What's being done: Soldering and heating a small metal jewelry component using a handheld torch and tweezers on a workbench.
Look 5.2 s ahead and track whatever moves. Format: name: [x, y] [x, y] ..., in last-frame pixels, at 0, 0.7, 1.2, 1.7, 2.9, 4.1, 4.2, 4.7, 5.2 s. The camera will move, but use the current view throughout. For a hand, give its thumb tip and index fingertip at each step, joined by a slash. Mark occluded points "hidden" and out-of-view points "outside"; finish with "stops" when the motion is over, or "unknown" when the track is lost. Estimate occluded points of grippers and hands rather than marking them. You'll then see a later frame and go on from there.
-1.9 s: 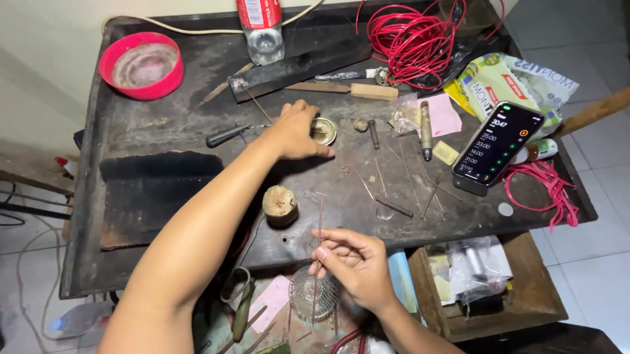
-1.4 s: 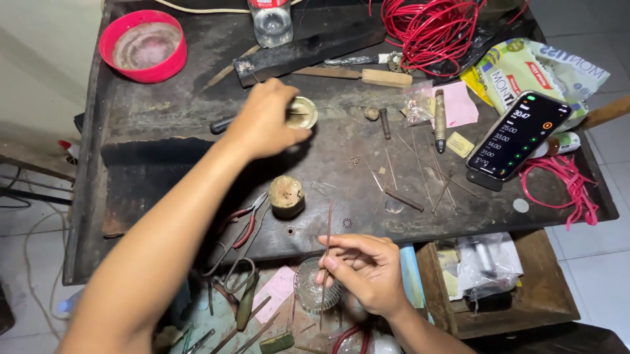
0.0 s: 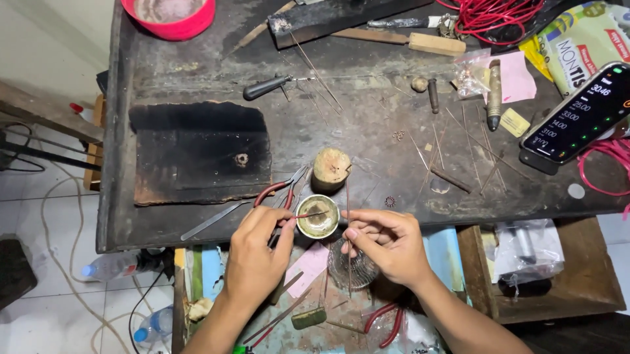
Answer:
right hand: [348, 233]/[344, 218] [346, 231]/[340, 217] [344, 232]/[339, 218] [343, 234]/[338, 218] [342, 237]/[337, 224] [341, 237]/[335, 222] [342, 237]/[335, 222] [341, 238]/[335, 222] [346, 241]/[338, 230]

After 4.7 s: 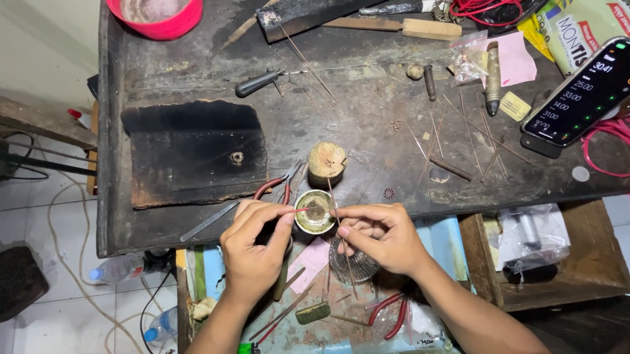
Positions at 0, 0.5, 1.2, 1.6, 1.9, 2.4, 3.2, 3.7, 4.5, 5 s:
long thin copper rod: [343, 238] [349, 240] [354, 250] stops
right hand: [340, 232]/[334, 217] [345, 235]/[338, 225] [350, 239]/[341, 227] stops

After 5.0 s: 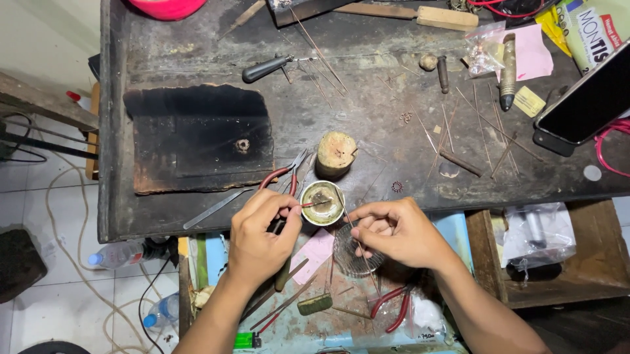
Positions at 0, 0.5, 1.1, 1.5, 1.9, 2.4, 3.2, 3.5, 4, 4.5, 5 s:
left hand: [297, 206]/[299, 209] [297, 207]/[300, 211] [300, 207]/[304, 210] [301, 205]/[304, 207] [301, 204]/[305, 206] [298, 202]/[302, 202] [297, 200]/[303, 199] [295, 199]/[300, 197] [298, 205]/[301, 208] [295, 201]/[300, 200] [295, 199]/[299, 196]

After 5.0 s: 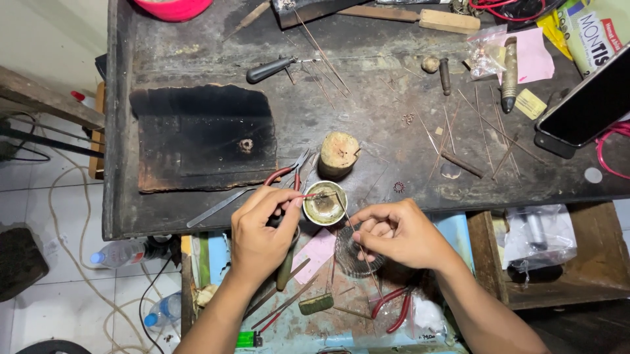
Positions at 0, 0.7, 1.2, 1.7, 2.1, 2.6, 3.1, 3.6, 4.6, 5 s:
long thin copper rod: [359, 245] [362, 246] [391, 255] [406, 262] [401, 266] [401, 273] [400, 274] [400, 275] [364, 241] [351, 246]
left hand: [297, 198]/[302, 195] [296, 200]/[300, 200] [323, 238]/[321, 226] [341, 277]/[338, 271] [332, 274]/[328, 269] [327, 274]/[324, 268] [326, 276]/[323, 268] [324, 278]/[321, 269] [285, 205]/[284, 204] [298, 209]/[299, 204]
right hand: [357, 240]/[349, 227] [357, 236]/[350, 221] [395, 254]/[400, 246] [415, 262]/[422, 252] [410, 270]/[420, 259] [412, 276]/[420, 266] [412, 279]/[418, 266] [411, 279]/[419, 267] [368, 237]/[369, 230] [350, 234]/[351, 228]

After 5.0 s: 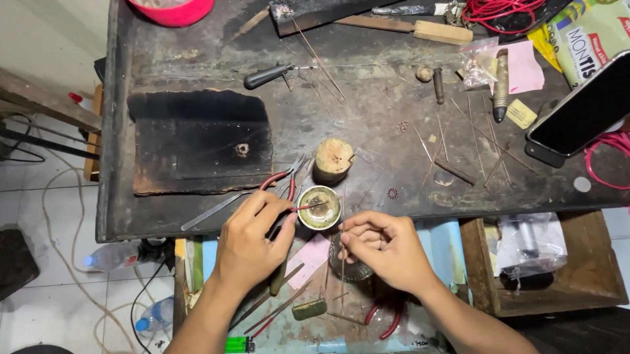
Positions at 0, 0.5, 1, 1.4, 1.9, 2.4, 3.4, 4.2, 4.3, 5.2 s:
thin red-handled applicator: [309, 206] [308, 207] [311, 211] [314, 219] [315, 222] [314, 220] [309, 208] [312, 221] stops
left hand: [291, 213]/[292, 209] [293, 213]/[296, 215] [292, 215]/[295, 217] [298, 221]/[301, 222] [301, 223]/[304, 223] [300, 222]/[303, 221] [294, 214]/[295, 215] [297, 222]/[298, 222] stops

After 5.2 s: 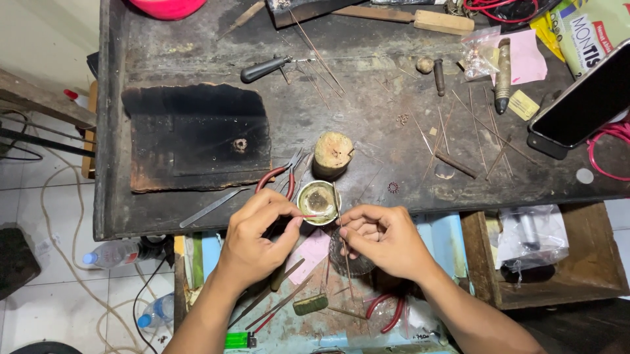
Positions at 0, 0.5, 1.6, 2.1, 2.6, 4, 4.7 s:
thin red-handled applicator: [314, 215] [314, 213] [312, 200] stops
long thin copper rod: [344, 241] [344, 241] [345, 234] [338, 241] [332, 251] [220, 142] [155, 125]
long black rectangular block: [318, 5] [318, 5] [318, 5] [318, 5] [318, 5] outside outside
left hand: [299, 216]/[300, 216] [298, 215]/[299, 213] [339, 247]/[334, 237] [313, 227]/[306, 200] [297, 225]/[301, 220] [156, 180]/[159, 179] [100, 185]/[102, 182]
right hand: [345, 234]/[339, 224] [344, 235]/[338, 225] [347, 225]/[343, 214] [351, 228]/[345, 223] [347, 237]/[336, 234] [375, 6]/outside outside

